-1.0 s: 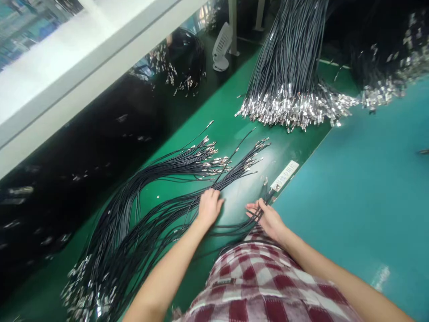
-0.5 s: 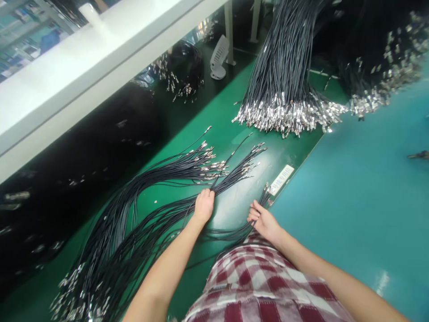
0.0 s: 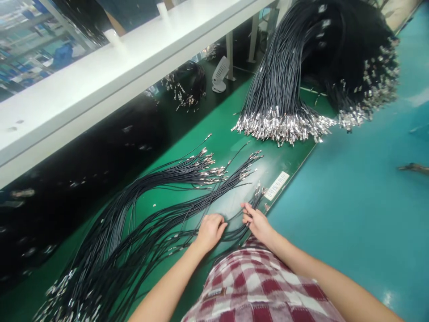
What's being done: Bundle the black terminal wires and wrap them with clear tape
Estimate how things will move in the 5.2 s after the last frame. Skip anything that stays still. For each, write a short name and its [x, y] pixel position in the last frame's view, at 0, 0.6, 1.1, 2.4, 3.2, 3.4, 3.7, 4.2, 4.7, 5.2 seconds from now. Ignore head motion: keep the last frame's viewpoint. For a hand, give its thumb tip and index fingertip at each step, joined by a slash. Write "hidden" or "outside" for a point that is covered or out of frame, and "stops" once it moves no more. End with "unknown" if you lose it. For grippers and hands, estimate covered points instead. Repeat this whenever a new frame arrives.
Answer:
left hand: [222, 218]/[221, 221] [214, 226]/[215, 230] [219, 233]/[216, 238] [211, 202]/[214, 199] [221, 226]/[226, 226] [232, 230]/[234, 238] [227, 210]/[227, 208] [233, 218]/[229, 218] [238, 226]/[234, 230] [226, 206]/[227, 206]
right hand: [245, 203]/[242, 205] [243, 200]/[240, 201] [249, 201]/[244, 207] [240, 203]/[243, 209] [238, 211]/[233, 208] [241, 212]/[241, 219] [248, 208]/[248, 216] [249, 210]/[243, 206] [247, 211]/[245, 212] [249, 212]/[249, 216]

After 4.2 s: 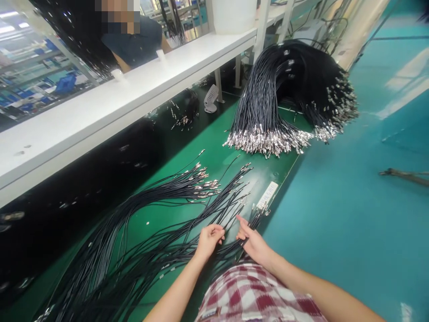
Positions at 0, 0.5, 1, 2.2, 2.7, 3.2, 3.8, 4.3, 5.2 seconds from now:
left hand: [227, 231]/[224, 232] [233, 239]/[229, 244] [221, 219]/[223, 220] [213, 211]/[216, 210] [229, 234]/[229, 241] [240, 234]/[241, 237] [232, 236]/[236, 238] [223, 223]/[226, 222] [207, 213]/[208, 212]
right hand: [242, 221]/[237, 217] [240, 223]/[239, 224] [242, 224]/[243, 228] [242, 221]/[238, 221] [241, 221]/[239, 221] [244, 225]/[242, 228] [244, 223]/[241, 224] stops

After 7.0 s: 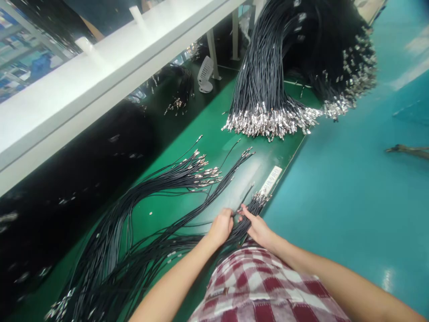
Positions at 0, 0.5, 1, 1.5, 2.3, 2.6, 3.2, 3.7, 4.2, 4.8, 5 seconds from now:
bundle of black terminal wires: [236, 233] [231, 233] [233, 228] [235, 226] [237, 223] [237, 223] [237, 223] [236, 223] [241, 229] [225, 235] [225, 235]
thin bunch of black terminal wires: [191, 216] [193, 215] [194, 211] [205, 204] [214, 191] [214, 191] [221, 178] [213, 187] [213, 187] [190, 218] [189, 221]
left hand: [230, 219]/[235, 217] [212, 201]/[215, 201] [226, 200]/[227, 201] [228, 187]/[230, 178] [234, 174]/[236, 168] [235, 173]/[236, 167] [231, 173]/[231, 172] [232, 179]/[232, 176] [240, 212]/[244, 213] [202, 207]/[203, 206] [199, 207]/[200, 209]

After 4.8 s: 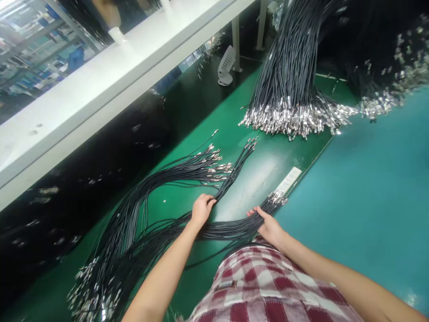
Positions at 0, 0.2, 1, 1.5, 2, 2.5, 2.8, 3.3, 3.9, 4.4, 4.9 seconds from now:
bundle of black terminal wires: [235, 229] [235, 230] [241, 225] [241, 225] [241, 225] [244, 228] [238, 227] [237, 224] [237, 226] [236, 227] [240, 225]
thin bunch of black terminal wires: [201, 208] [200, 211] [210, 203] [210, 203] [210, 203] [210, 203] [210, 200] [213, 202] [214, 202] [218, 198] hidden
left hand: [214, 199]/[214, 199] [210, 199]/[211, 201] [232, 217]/[235, 222] [230, 221]/[232, 224] [231, 221]/[233, 224] [239, 216]/[241, 222] [219, 193]/[219, 192] [221, 219]/[221, 223] [223, 199]/[224, 197] [224, 193]/[224, 195] [226, 221]/[227, 229]
right hand: [256, 207]/[256, 208] [255, 207]/[256, 208] [256, 207]/[253, 203] [254, 211]/[254, 203] [255, 203]/[254, 204] [254, 206]/[251, 205] [253, 203]/[253, 208] [252, 203]/[251, 197] [254, 205]/[254, 204] [253, 204]/[252, 203] [255, 201]/[252, 196]

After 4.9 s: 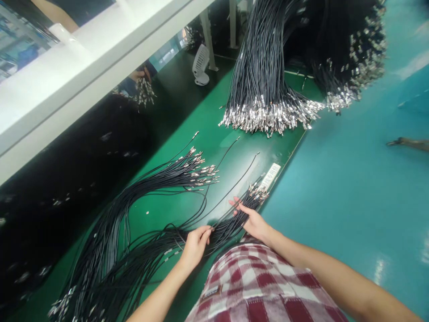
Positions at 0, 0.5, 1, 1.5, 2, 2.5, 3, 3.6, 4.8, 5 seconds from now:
bundle of black terminal wires: [226, 230] [223, 234] [226, 231] [224, 229] [219, 253] [202, 279] [201, 258] [204, 237] [209, 243] [210, 244]
curved bunch of black terminal wires: [134, 191] [134, 191] [134, 191] [134, 191] [134, 191] [134, 191] [134, 191] [139, 192] [148, 201] [148, 201]
left hand: [212, 228]/[214, 236] [212, 229]/[211, 235] [216, 209]/[218, 208] [209, 234]/[211, 237] [210, 243]/[211, 246] [182, 270]/[174, 279] [185, 213]/[181, 204] [175, 177]/[178, 164] [182, 200]/[184, 202] [193, 214]/[195, 218]
right hand: [238, 204]/[236, 198] [239, 205]/[236, 207] [240, 204]/[240, 206] [240, 202]/[237, 203] [238, 210]/[242, 222] [218, 226]/[229, 237] [225, 214]/[233, 225] [224, 203]/[230, 217] [229, 201]/[235, 212] [230, 203]/[234, 213]

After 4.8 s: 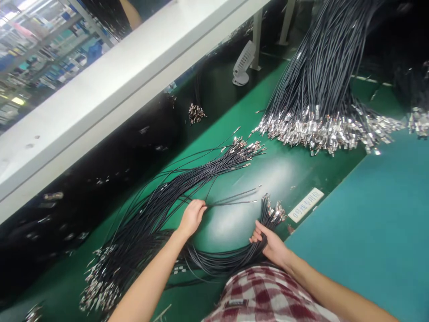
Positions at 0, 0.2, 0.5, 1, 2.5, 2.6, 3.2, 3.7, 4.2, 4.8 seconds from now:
bundle of black terminal wires: [228, 261] [229, 263] [239, 262] [245, 262] [241, 264] [240, 262] [233, 272] [228, 268] [228, 261] [224, 258]
left hand: [205, 206]/[206, 208] [216, 228]/[217, 231] [235, 238]/[234, 241] [233, 260]/[229, 261] [234, 253]/[236, 258] [235, 252]/[236, 258] [220, 252]/[228, 253] [162, 217]/[166, 215] [165, 199]/[169, 198] [193, 181]/[194, 181]
right hand: [255, 220]/[260, 234] [256, 222]/[259, 234] [256, 227]/[254, 226] [264, 226]/[259, 219] [258, 231]/[255, 227] [258, 232]/[256, 228] [264, 232]/[265, 239] [263, 228]/[266, 235] [261, 222]/[264, 229] [260, 218]/[263, 226]

